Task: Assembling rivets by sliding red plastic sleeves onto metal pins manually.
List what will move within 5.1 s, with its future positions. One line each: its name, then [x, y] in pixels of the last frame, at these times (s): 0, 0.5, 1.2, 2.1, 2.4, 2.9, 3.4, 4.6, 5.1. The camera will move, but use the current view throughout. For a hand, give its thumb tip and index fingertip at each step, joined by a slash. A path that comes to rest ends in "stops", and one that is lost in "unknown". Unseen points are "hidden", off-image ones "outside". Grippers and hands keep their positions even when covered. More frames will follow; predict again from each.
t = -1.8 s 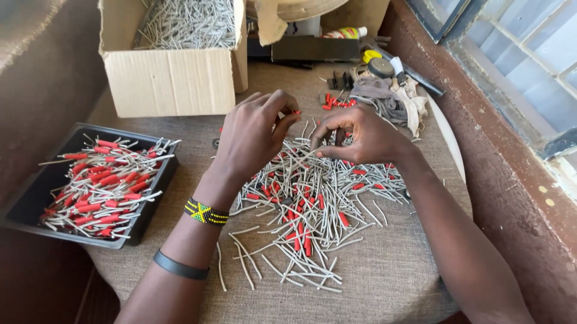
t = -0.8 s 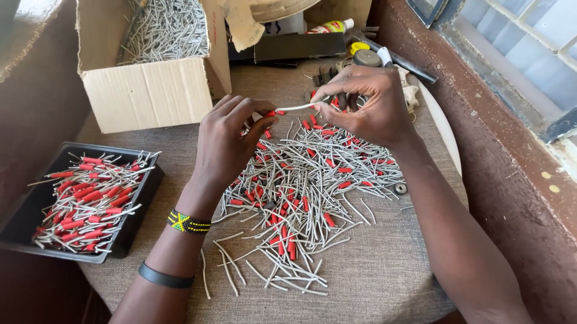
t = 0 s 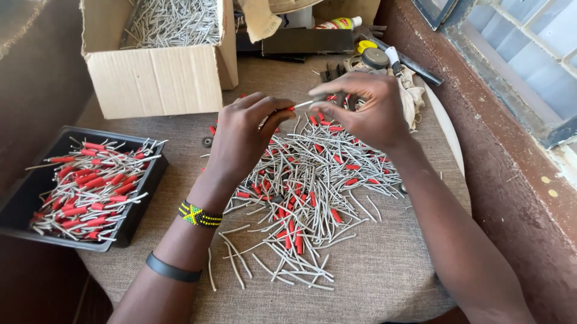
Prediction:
grey metal pin: hidden hidden [337, 92] [313, 103] [310, 107] [309, 104] [310, 104] [301, 107] hidden
right hand: [315, 99]/[311, 88] [317, 159]/[313, 155] [324, 105]/[328, 87] [313, 100]/[316, 95] [311, 104]/[317, 100] [317, 99]/[329, 99] [319, 96]/[329, 107] [305, 103]/[302, 102] [307, 102]/[303, 103]

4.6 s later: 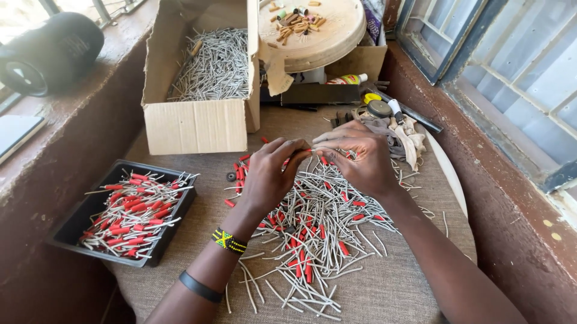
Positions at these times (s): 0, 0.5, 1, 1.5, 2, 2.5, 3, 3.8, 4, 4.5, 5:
left hand: [309, 153]/[308, 147] [309, 151]/[309, 148] [308, 154]/[308, 149] [235, 147]/[238, 144] [149, 173]/[155, 176] [258, 172]/[275, 176] [295, 180]/[295, 182] [281, 174]/[282, 176] [284, 177]/[287, 179] [282, 179]/[285, 180] [275, 169]/[284, 160]
right hand: [316, 148]/[313, 146] [317, 147]/[313, 147] [315, 145]/[316, 151] [325, 135]/[322, 134] [321, 147]/[323, 158] [322, 181]/[316, 177] [330, 219]/[311, 183] [327, 172]/[329, 166] [331, 166]/[325, 150] [328, 167]/[323, 151] [327, 167]/[319, 161]

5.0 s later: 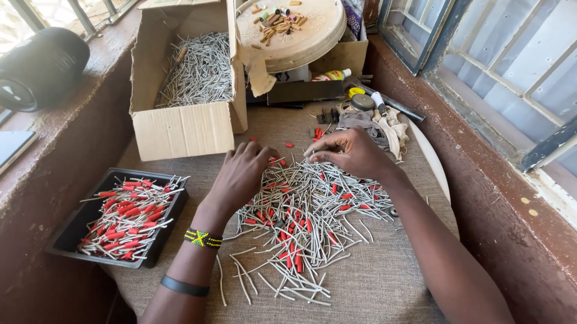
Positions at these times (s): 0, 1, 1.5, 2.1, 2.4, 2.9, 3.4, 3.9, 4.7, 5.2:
red plastic sleeve: hidden [285, 145] [283, 148] [288, 156] [291, 158] [287, 155] [287, 154] [281, 145] [278, 142] [286, 147]
left hand: [264, 166]/[273, 157] [290, 167]/[284, 164] [283, 153]/[280, 147] [290, 158]/[286, 152] [289, 158]/[289, 153] [286, 156]/[285, 152] [285, 155]/[284, 149] [280, 146]/[282, 141] [277, 143]/[278, 139] [287, 147]/[289, 144]
right hand: [312, 161]/[304, 155] [316, 208]/[301, 187] [314, 171]/[304, 162] [307, 164]/[304, 158] [311, 163]/[304, 158] [310, 177]/[306, 177] [301, 203]/[300, 197] [308, 152]/[306, 144] [304, 145]/[300, 140] [302, 146]/[299, 142]

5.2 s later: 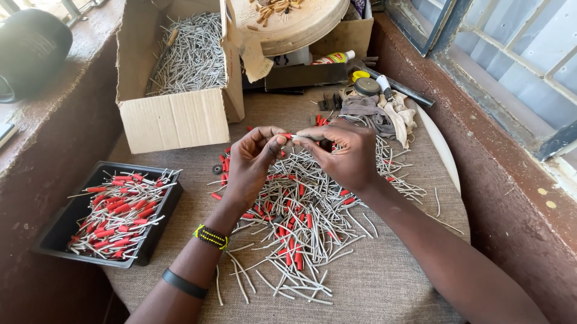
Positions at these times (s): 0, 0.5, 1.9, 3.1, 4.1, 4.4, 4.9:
red plastic sleeve: [285, 136] [286, 137] [281, 133] [283, 134] [248, 135] [151, 170] hidden
grey metal pin: [295, 137] [293, 138] [284, 130] [288, 134] [255, 136] hidden hidden
grey metal pin: hidden hidden [298, 133] [292, 136] [259, 137] hidden hidden
left hand: [286, 137]/[288, 133] [289, 138]/[289, 135] [271, 130]/[277, 132] [283, 136]/[284, 133] [253, 139]/[251, 129] [147, 168]/[148, 166] [148, 158]/[152, 158]
right hand: [302, 136]/[298, 131] [297, 139]/[295, 137] [311, 135]/[312, 127] [299, 133]/[297, 133] [303, 130]/[302, 115] [296, 146]/[291, 143] [297, 156]/[291, 152]

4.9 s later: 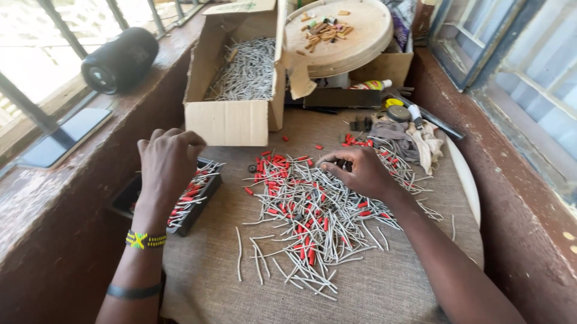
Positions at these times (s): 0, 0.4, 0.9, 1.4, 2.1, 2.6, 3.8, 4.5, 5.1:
left hand: [200, 149]/[204, 150] [307, 168]/[320, 168] [303, 175]/[313, 175] [305, 160]/[314, 157] [281, 166]/[292, 166] [302, 164]/[304, 157] [314, 147]/[312, 145] [315, 148]/[314, 146] [315, 144]/[316, 142]
right hand: [324, 165]/[319, 161] [317, 194]/[318, 164] [327, 184]/[322, 177] [339, 156]/[330, 152] [344, 152]/[341, 150] [343, 171]/[338, 170] [346, 174]/[344, 164] [336, 203]/[329, 187] [337, 173]/[332, 160]

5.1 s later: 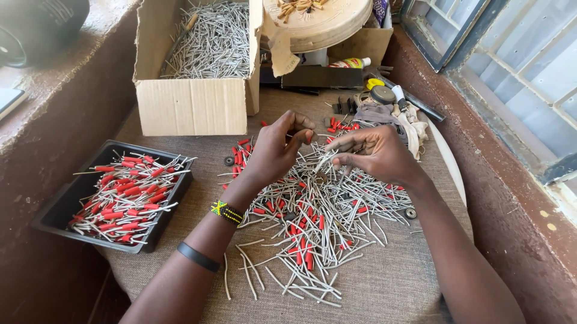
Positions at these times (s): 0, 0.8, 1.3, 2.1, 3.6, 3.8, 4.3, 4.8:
red plastic sleeve: [312, 134] [317, 134] [320, 139] [322, 141] [317, 134] stops
grey metal pin: hidden hidden [311, 176] [329, 141] [323, 133] stops
grey metal pin: hidden hidden hidden hidden hidden [315, 175] [336, 127] [335, 124]
left hand: [309, 131]/[310, 128] [319, 136]/[319, 131] [321, 142]/[322, 133] [324, 139]/[327, 132] [312, 130]/[317, 129] [310, 129]/[316, 125] stops
right hand: [336, 164]/[329, 149] [332, 178]/[326, 169] [323, 181]/[310, 175] [334, 136]/[336, 126] [305, 198]/[306, 190] [312, 177]/[306, 167] [351, 125]/[353, 119] [353, 123]/[355, 119]

